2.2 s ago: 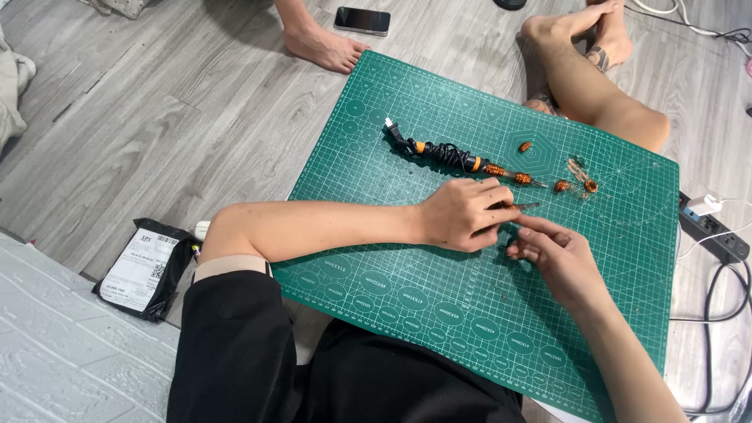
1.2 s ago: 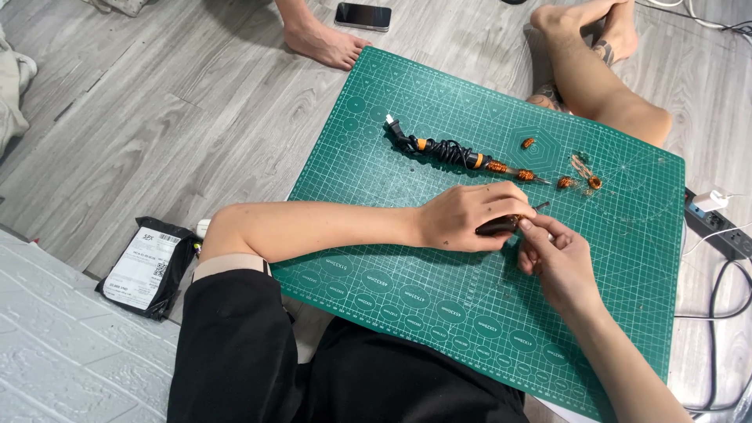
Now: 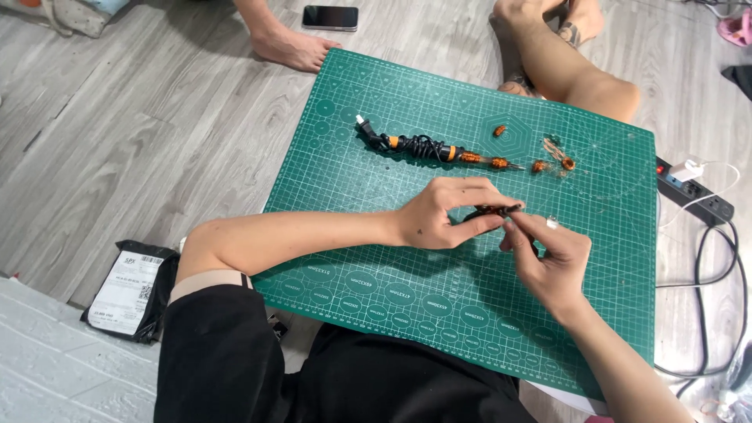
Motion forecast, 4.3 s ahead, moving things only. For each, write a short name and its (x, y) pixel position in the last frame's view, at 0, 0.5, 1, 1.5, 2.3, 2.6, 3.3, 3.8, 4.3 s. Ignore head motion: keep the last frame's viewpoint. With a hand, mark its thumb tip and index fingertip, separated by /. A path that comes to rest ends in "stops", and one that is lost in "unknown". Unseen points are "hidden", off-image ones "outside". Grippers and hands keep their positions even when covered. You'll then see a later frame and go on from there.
dark motor armature with copper windings: (482, 215) (486, 217) (485, 212) (482, 179) (476, 158) (471, 152) (461, 147) (457, 140) (472, 171)
left hand: (497, 222)/(518, 206) (501, 219)/(512, 214) (502, 212)/(508, 204) (495, 167)/(497, 162) (480, 132)/(482, 131) (463, 119)/(471, 125) (465, 120)/(466, 119) (448, 104)/(454, 115) (474, 143)/(478, 147)
right hand: (505, 222)/(503, 210) (516, 214)/(513, 211) (506, 228)/(505, 224) (490, 237)/(486, 226) (543, 222)/(539, 222) (501, 223)/(503, 226) (554, 204)/(555, 230) (530, 203)/(525, 235) (550, 201)/(568, 209)

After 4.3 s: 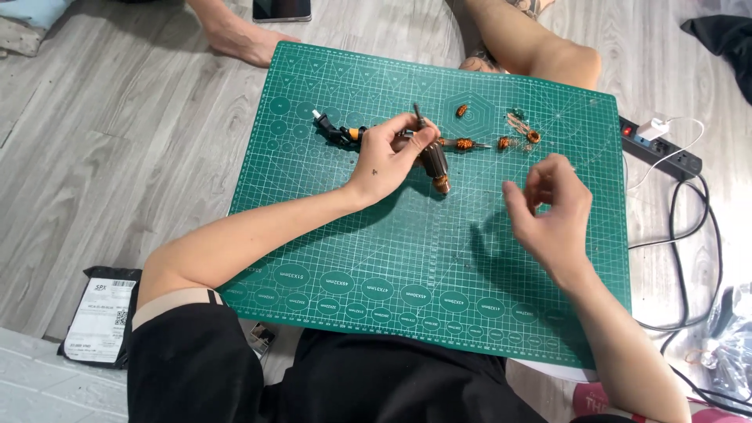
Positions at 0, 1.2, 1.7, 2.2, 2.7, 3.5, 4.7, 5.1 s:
dark motor armature with copper windings: (432, 157) (442, 165) (448, 167) (425, 179) (419, 172) (431, 189) (439, 209) (436, 185)
left hand: (431, 128)/(436, 131) (434, 135)/(437, 139) (433, 136)/(440, 136) (443, 171)/(430, 160) (431, 171)/(439, 165) (455, 200)/(463, 184) (454, 225)/(460, 211) (458, 189)/(459, 173)
right hand: (513, 181)/(531, 187) (470, 204)/(469, 210) (489, 206)/(485, 195) (487, 225)/(472, 222) (469, 215)/(470, 218) (474, 211)/(459, 211) (476, 198)/(476, 195) (471, 201)/(470, 200)

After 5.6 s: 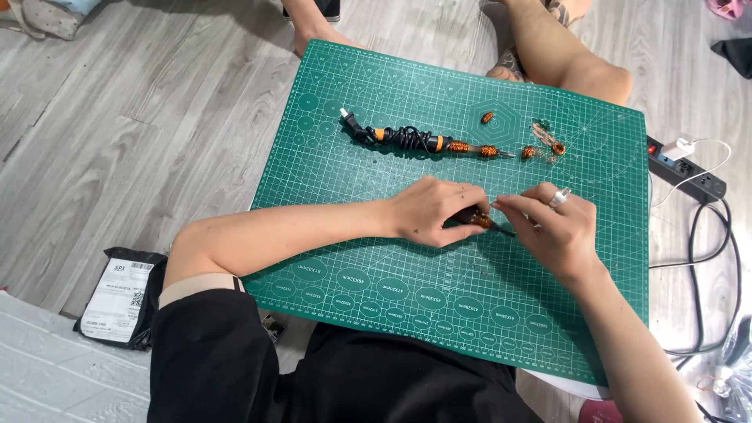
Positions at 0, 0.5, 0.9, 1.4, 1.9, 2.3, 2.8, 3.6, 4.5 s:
dark motor armature with copper windings: (466, 215) (458, 201) (457, 204) (456, 212) (453, 193) (456, 210) (454, 198) (452, 181) (460, 191)
left hand: (481, 227)/(486, 210) (482, 210)/(485, 197) (469, 215)/(475, 204) (473, 226)/(486, 213) (475, 199)/(474, 188) (474, 220)/(469, 210) (477, 209)/(484, 198) (476, 180)/(472, 174) (482, 190)/(472, 187)
right hand: (509, 196)/(506, 200) (496, 209)/(494, 203) (493, 209)/(486, 208) (498, 202)/(498, 197) (489, 210)/(485, 211) (489, 204)/(497, 209) (494, 202)/(490, 200) (485, 207)/(482, 208) (511, 191)/(506, 191)

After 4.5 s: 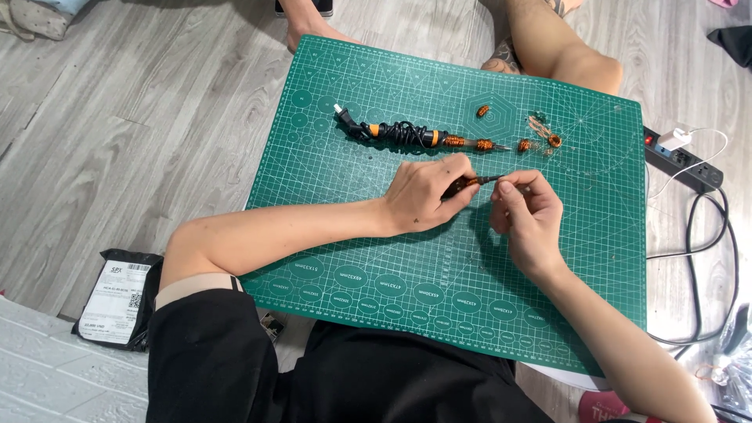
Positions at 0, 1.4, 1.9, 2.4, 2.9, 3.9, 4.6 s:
dark motor armature with copper windings: (456, 186) (442, 185) (446, 213) (451, 209) (456, 189) (477, 194) (478, 205)
left hand: (478, 184)/(468, 181) (465, 178)/(450, 181) (470, 222)/(474, 224) (478, 217)/(476, 207) (486, 194)/(496, 180) (491, 189)/(512, 161) (489, 201)/(497, 196)
right hand: (507, 185)/(502, 184) (493, 180)/(486, 183) (475, 197)/(475, 194) (474, 217)/(478, 209) (493, 207)/(485, 202) (497, 196)/(492, 183) (492, 214)/(494, 209)

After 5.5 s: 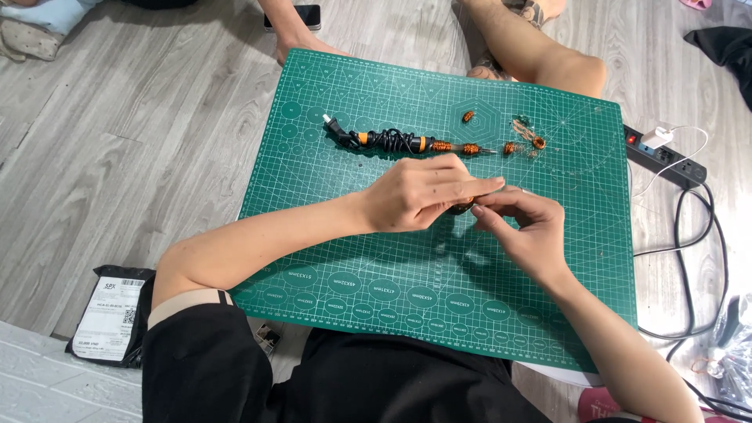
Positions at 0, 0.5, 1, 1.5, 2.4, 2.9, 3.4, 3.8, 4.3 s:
left hand: (469, 193)/(497, 184) (469, 201)/(476, 192) (466, 182)/(491, 166) (475, 211)/(475, 201) (466, 189)/(493, 175) (474, 201)/(491, 167) (460, 183)/(494, 177) (463, 193)/(496, 185) (475, 194)/(481, 192)
right hand: (472, 213)/(474, 202) (468, 222)/(466, 213) (474, 213)/(474, 201) (471, 225)/(470, 217) (473, 211)/(472, 202) (469, 215)/(468, 198) (478, 207)/(475, 195) (480, 205)/(475, 196) (476, 217)/(473, 211)

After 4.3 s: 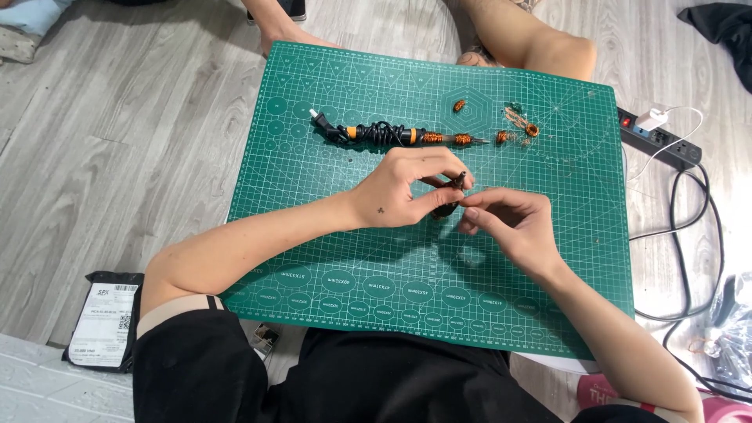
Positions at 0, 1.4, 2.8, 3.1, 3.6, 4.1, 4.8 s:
dark motor armature with copper windings: (448, 201) (438, 153) (430, 136) (425, 133) (414, 159) (411, 158) (427, 159)
left hand: (464, 189)/(471, 188) (449, 136)/(447, 129) (433, 121)/(432, 114) (410, 102)/(413, 99) (433, 141)/(430, 127) (435, 164)/(427, 140) (434, 165)/(435, 151)
right hand: (467, 213)/(464, 206) (480, 201)/(488, 199) (482, 213)/(502, 199) (472, 203)/(484, 207) (524, 180)/(536, 196) (508, 177)/(513, 202) (488, 184)/(501, 201)

